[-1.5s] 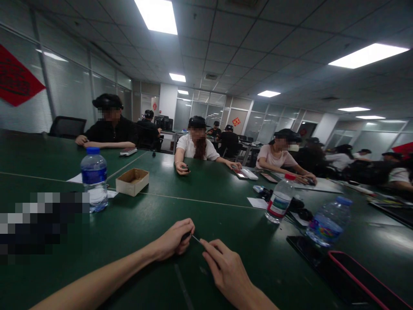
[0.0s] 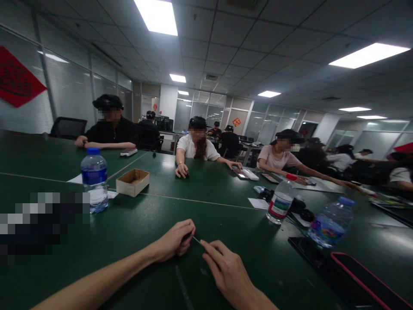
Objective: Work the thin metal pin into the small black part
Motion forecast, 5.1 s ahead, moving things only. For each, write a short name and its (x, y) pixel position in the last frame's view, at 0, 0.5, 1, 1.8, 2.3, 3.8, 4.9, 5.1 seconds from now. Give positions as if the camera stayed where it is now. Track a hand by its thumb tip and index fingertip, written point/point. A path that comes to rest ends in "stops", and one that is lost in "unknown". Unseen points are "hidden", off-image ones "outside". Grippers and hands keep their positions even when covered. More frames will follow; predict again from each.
left hand: (194, 224)/(193, 232) (194, 224)/(193, 232) (194, 224)/(193, 233) (196, 223)/(195, 232) (195, 223)/(194, 232) (198, 237)/(196, 239) (197, 228)/(196, 236) (197, 228)/(196, 235)

